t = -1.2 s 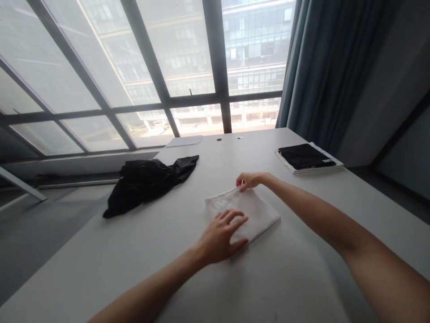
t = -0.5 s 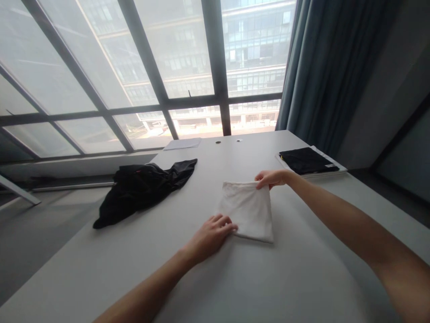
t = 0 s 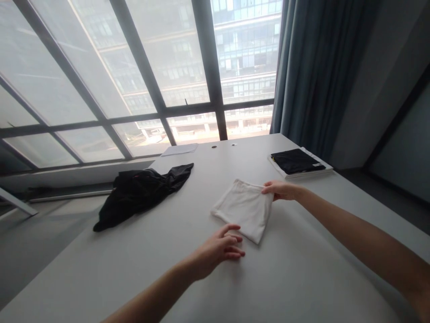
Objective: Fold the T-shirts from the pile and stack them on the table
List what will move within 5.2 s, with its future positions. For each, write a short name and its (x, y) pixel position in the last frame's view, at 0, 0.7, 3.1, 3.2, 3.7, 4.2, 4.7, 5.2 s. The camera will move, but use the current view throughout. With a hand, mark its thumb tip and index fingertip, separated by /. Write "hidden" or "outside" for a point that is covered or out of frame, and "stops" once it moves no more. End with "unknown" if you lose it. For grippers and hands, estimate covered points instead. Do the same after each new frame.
folded white T-shirt: (244, 208) (244, 208) (309, 139) (311, 130) (301, 148) (301, 151) (300, 153) (301, 154)
left hand: (235, 242)/(239, 229) (253, 245)/(248, 224) (297, 122)/(297, 125) (296, 117)/(296, 120) (291, 156)/(293, 156) (288, 165)/(292, 163) (281, 155)/(277, 152) (280, 158)/(279, 153)
right hand: (259, 194)/(263, 192) (260, 195)/(264, 194) (323, 116)/(326, 113) unknown

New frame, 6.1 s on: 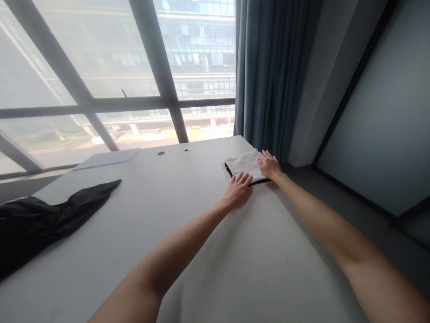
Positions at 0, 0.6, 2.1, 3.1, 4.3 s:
folded white T-shirt: (246, 166) (243, 170) (247, 178) stops
black T-shirt with white print: (62, 214) (62, 214) (62, 214) (72, 214) (145, 219)
left hand: (252, 188)/(253, 178) (252, 190)/(253, 179) (152, 275)/(162, 251) (67, 256)/(73, 238) (134, 304)/(149, 289)
right hand: (258, 160)/(258, 154) (239, 156)/(240, 150) (165, 264)/(174, 243) (169, 264)/(178, 245) (159, 267)/(161, 244)

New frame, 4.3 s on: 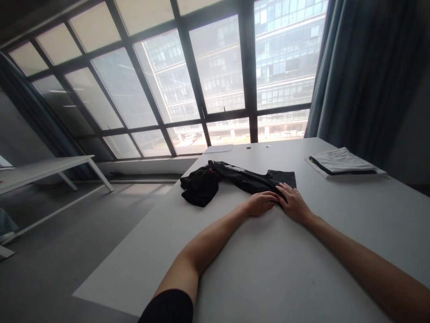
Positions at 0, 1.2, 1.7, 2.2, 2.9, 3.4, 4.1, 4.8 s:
black T-shirt with white print: (250, 180) (265, 185) (265, 190) (265, 197) (269, 214) (280, 207) (281, 206) (276, 205)
black T-shirt with pink print: (200, 186) (198, 186) (192, 186) (192, 180) stops
left hand: (274, 204)/(280, 202) (214, 183)/(214, 178) (208, 181)/(207, 177) (206, 181)/(202, 174) (248, 189)/(247, 180) (250, 190)/(248, 183) (254, 198)/(253, 199) (250, 208)/(253, 199)
right hand: (279, 197)/(276, 187) (296, 199)/(296, 202) (284, 199)/(276, 190) (274, 211)/(269, 200) (257, 187)/(256, 181) (287, 185)/(288, 179) (284, 194)/(282, 187) (298, 202)/(296, 194)

